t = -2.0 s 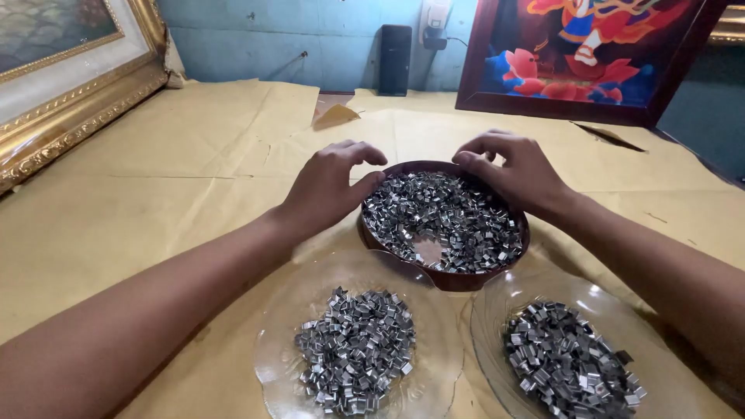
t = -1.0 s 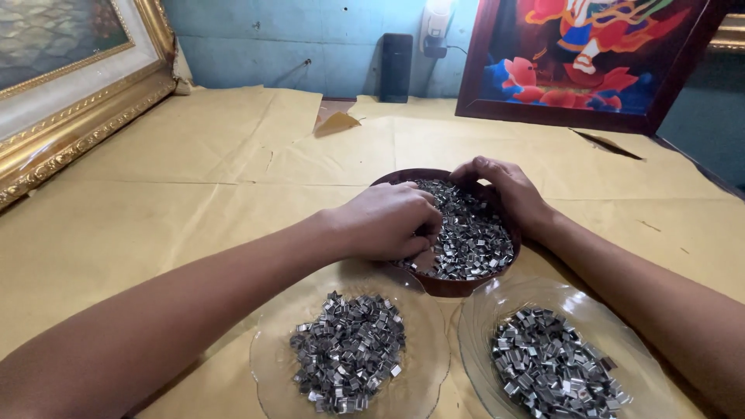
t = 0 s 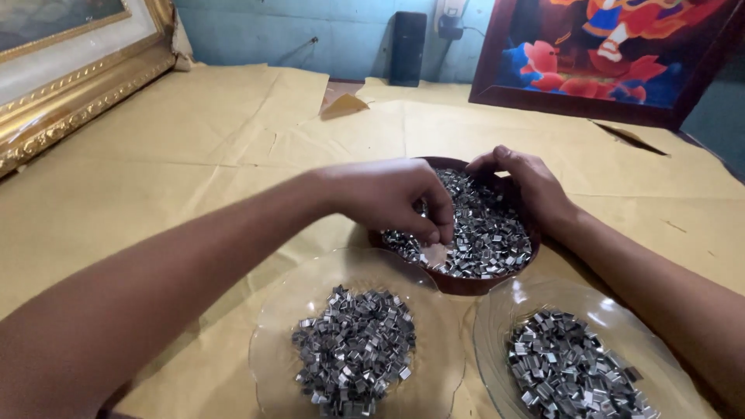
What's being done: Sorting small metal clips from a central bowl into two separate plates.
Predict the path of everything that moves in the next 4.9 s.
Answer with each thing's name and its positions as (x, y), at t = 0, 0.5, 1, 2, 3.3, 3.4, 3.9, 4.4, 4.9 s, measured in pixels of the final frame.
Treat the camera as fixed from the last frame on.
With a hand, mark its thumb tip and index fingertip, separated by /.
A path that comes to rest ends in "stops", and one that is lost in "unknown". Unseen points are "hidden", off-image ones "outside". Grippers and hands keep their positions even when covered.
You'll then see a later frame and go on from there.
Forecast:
left hand: (437, 244)/(446, 246) (450, 226)/(455, 222) (438, 239)/(448, 239) (502, 256)/(511, 247) (419, 277)/(459, 269) (443, 238)/(459, 233) (432, 237)/(442, 234) (436, 235)/(460, 227) (500, 232)/(514, 216)
right hand: (503, 142)/(477, 158) (501, 140)/(478, 157) (499, 143)/(477, 160) (499, 144)/(473, 164) (496, 146)/(470, 172) (497, 144)/(475, 164) (497, 144)/(475, 161) (497, 148)/(475, 166) (502, 151)/(481, 166)

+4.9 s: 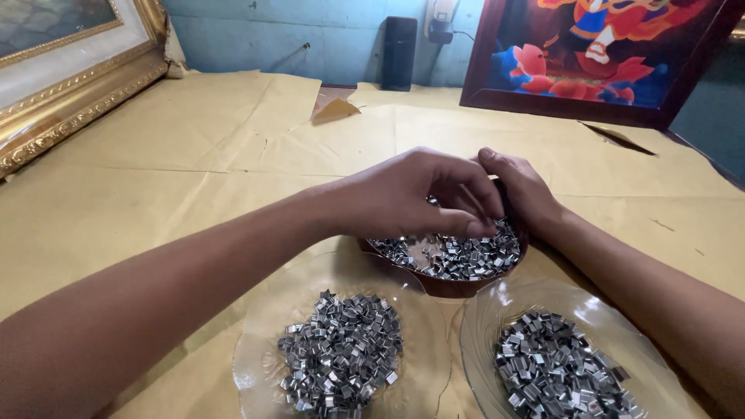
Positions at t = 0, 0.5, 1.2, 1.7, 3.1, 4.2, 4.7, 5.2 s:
left hand: (485, 235)/(498, 218) (429, 252)/(437, 251) (431, 259)/(433, 253) (428, 265)/(440, 265) (440, 262)/(439, 256) (413, 265)/(438, 259) (429, 254)/(431, 249) (429, 252)/(430, 249)
right hand: (490, 153)/(470, 169) (484, 148)/(464, 167) (484, 148)/(463, 168) (484, 149)/(462, 170) stops

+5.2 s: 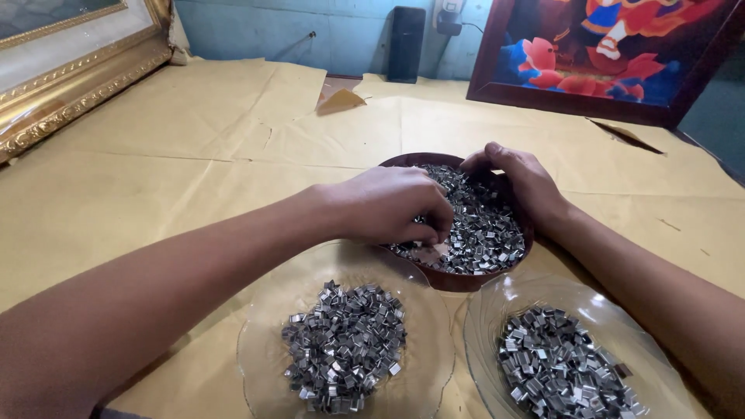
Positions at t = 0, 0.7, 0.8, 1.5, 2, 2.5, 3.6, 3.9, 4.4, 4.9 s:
small silver metal clip: hidden hidden hidden (447, 235) (393, 287) hidden hidden hidden hidden hidden
left hand: (438, 243)/(438, 239) (457, 235)/(460, 230) (438, 254)/(438, 247) (442, 237)/(458, 227) (385, 288)/(419, 283) (429, 244)/(437, 240) (434, 254)/(445, 258) (446, 239)/(460, 236) (439, 241)/(444, 238) (451, 228)/(454, 227)

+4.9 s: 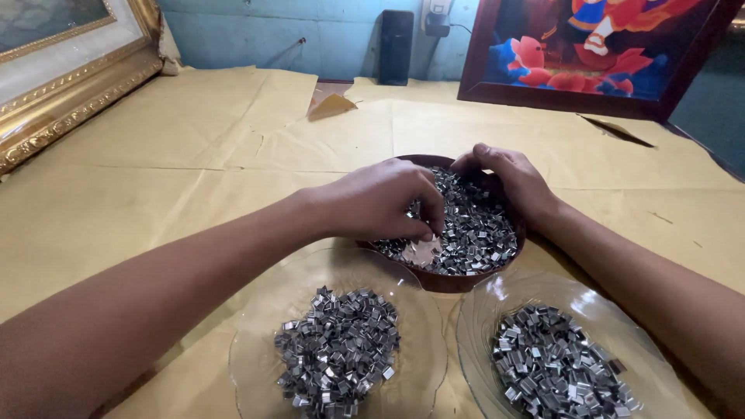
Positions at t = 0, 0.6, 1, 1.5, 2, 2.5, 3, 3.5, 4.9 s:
left hand: (436, 234)/(439, 232) (416, 237)/(423, 234) (417, 239)/(422, 236) (417, 242)/(423, 242) (439, 252)/(436, 244) (438, 252)/(437, 247) (409, 242)/(413, 242) (428, 230)/(429, 227) (418, 233)/(421, 224)

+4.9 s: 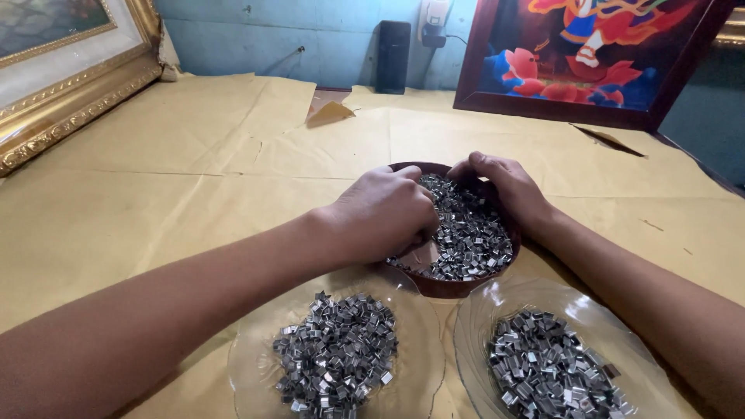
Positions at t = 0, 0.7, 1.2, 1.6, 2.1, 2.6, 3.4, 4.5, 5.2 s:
small silver metal clip: hidden (421, 253) (408, 262) hidden hidden hidden hidden hidden hidden
left hand: (416, 239)/(419, 230) (417, 252)/(423, 250) (405, 265)/(426, 267) (426, 260)/(433, 261) (430, 227)/(430, 221) (426, 235)/(429, 243) (421, 250)/(433, 249) (426, 259)/(425, 259) (459, 252)/(468, 250)

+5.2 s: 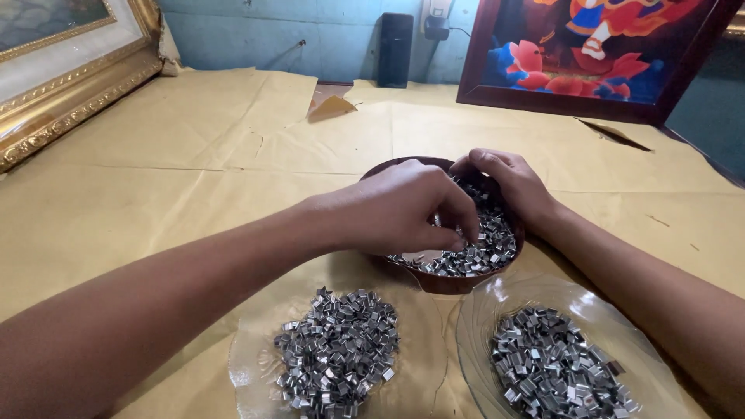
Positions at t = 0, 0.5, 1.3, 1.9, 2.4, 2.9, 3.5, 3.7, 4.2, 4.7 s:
left hand: (464, 244)/(473, 242) (422, 256)/(431, 252) (428, 254)/(430, 247) (421, 245)/(429, 244) (423, 234)/(429, 236) (397, 165)/(414, 162) (356, 174)/(364, 168) (353, 174)/(363, 167) (349, 178)/(366, 170) (351, 177)/(366, 173)
right hand: (472, 148)/(454, 166) (470, 148)/(454, 168) (470, 148)/(454, 167) (471, 149)/(454, 167) (471, 147)/(455, 164) (468, 148)/(453, 166) (415, 201)/(417, 193) (416, 220)/(410, 210) (435, 201)/(426, 203) (435, 231)/(432, 227)

